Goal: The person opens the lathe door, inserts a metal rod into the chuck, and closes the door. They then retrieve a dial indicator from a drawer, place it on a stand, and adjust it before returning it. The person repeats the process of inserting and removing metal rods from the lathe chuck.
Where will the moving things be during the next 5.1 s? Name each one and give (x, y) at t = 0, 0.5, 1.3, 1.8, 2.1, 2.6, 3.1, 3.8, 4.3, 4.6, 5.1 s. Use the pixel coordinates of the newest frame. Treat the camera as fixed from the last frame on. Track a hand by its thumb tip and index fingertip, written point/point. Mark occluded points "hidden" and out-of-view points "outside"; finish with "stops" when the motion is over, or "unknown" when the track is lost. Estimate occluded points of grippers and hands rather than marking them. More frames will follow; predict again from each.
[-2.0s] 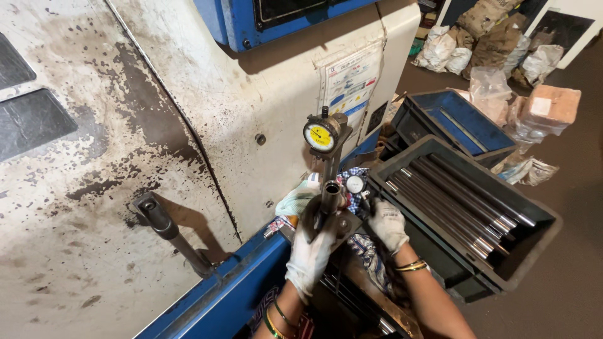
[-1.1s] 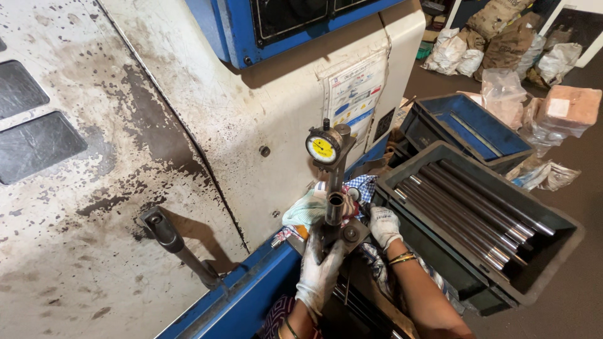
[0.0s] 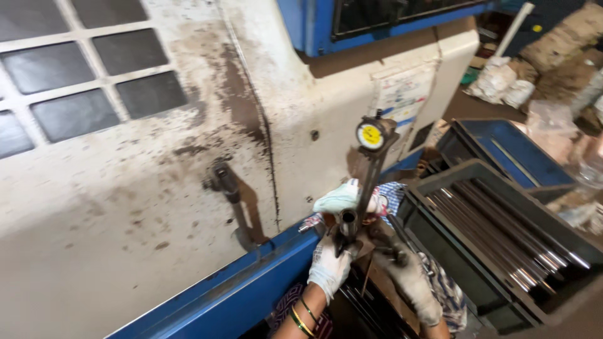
hollow steel rod: (346, 232) (266, 292) outside outside outside outside outside outside outside outside outside
left hand: (358, 244)/(350, 224) (260, 303)/(250, 282) outside outside outside outside outside outside outside outside outside
right hand: (377, 256)/(381, 240) (266, 287)/(259, 261) outside outside outside outside outside outside outside outside outside

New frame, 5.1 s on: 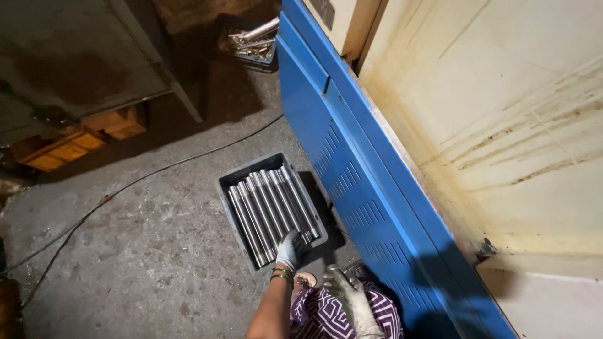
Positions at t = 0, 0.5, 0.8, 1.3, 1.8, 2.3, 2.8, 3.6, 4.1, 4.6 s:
left hand: (294, 226)/(300, 226) (280, 218)/(285, 212) (337, 231)/(344, 215) outside unknown
right hand: (337, 271)/(335, 267) (355, 277)/(349, 270) (422, 297)/(411, 282) outside unknown

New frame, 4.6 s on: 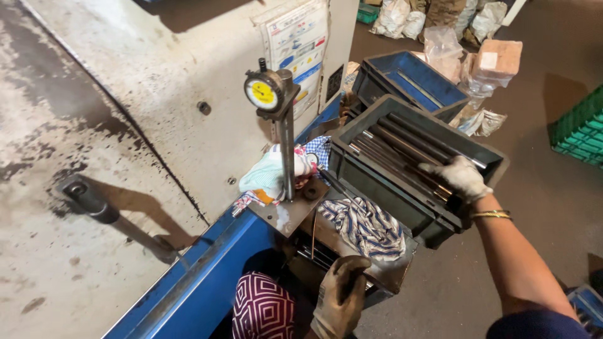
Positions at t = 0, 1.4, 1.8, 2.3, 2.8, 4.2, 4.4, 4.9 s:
hollow steel rod: (413, 165) (355, 238) (345, 242) outside stops
left hand: (360, 278)/(365, 264) (337, 288)/(341, 276) (322, 282)/(324, 269) (267, 279)/(269, 264) (165, 310)/(157, 292) (138, 239)/(138, 232) (137, 239)/(140, 235) (143, 240)/(144, 233)
right hand: (421, 169)/(437, 163) (386, 265)/(403, 248) (384, 258)/(397, 248) (306, 259)/(310, 243) (276, 258)/(279, 233) (352, 272)/(351, 252) (472, 242)/(464, 230) (245, 270)/(240, 247)

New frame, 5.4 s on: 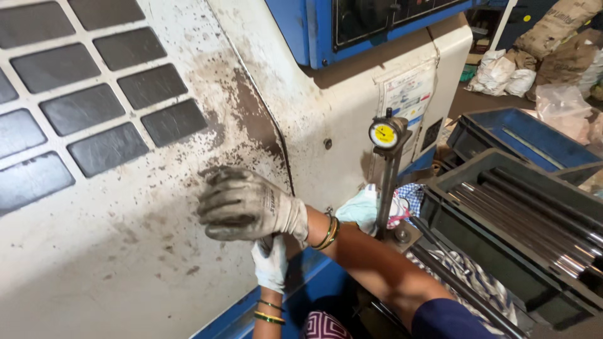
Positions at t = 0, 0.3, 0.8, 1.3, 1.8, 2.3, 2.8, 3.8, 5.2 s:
left hand: (279, 234)/(279, 233) (277, 237)/(278, 239) (281, 234)/(280, 229) (280, 232)/(277, 225) (282, 235)/(283, 230) (285, 238)/(288, 232) (274, 246)/(224, 228) (215, 198)/(168, 174) (230, 197)/(167, 175)
right hand: (212, 236)/(202, 221) (219, 230)/(227, 221) (217, 219)/(233, 215) (214, 192)/(207, 184) (190, 66)/(205, 12) (198, 71)/(221, 33) (199, 67)/(222, 31) (205, 72)/(230, 43) (205, 67)/(228, 35)

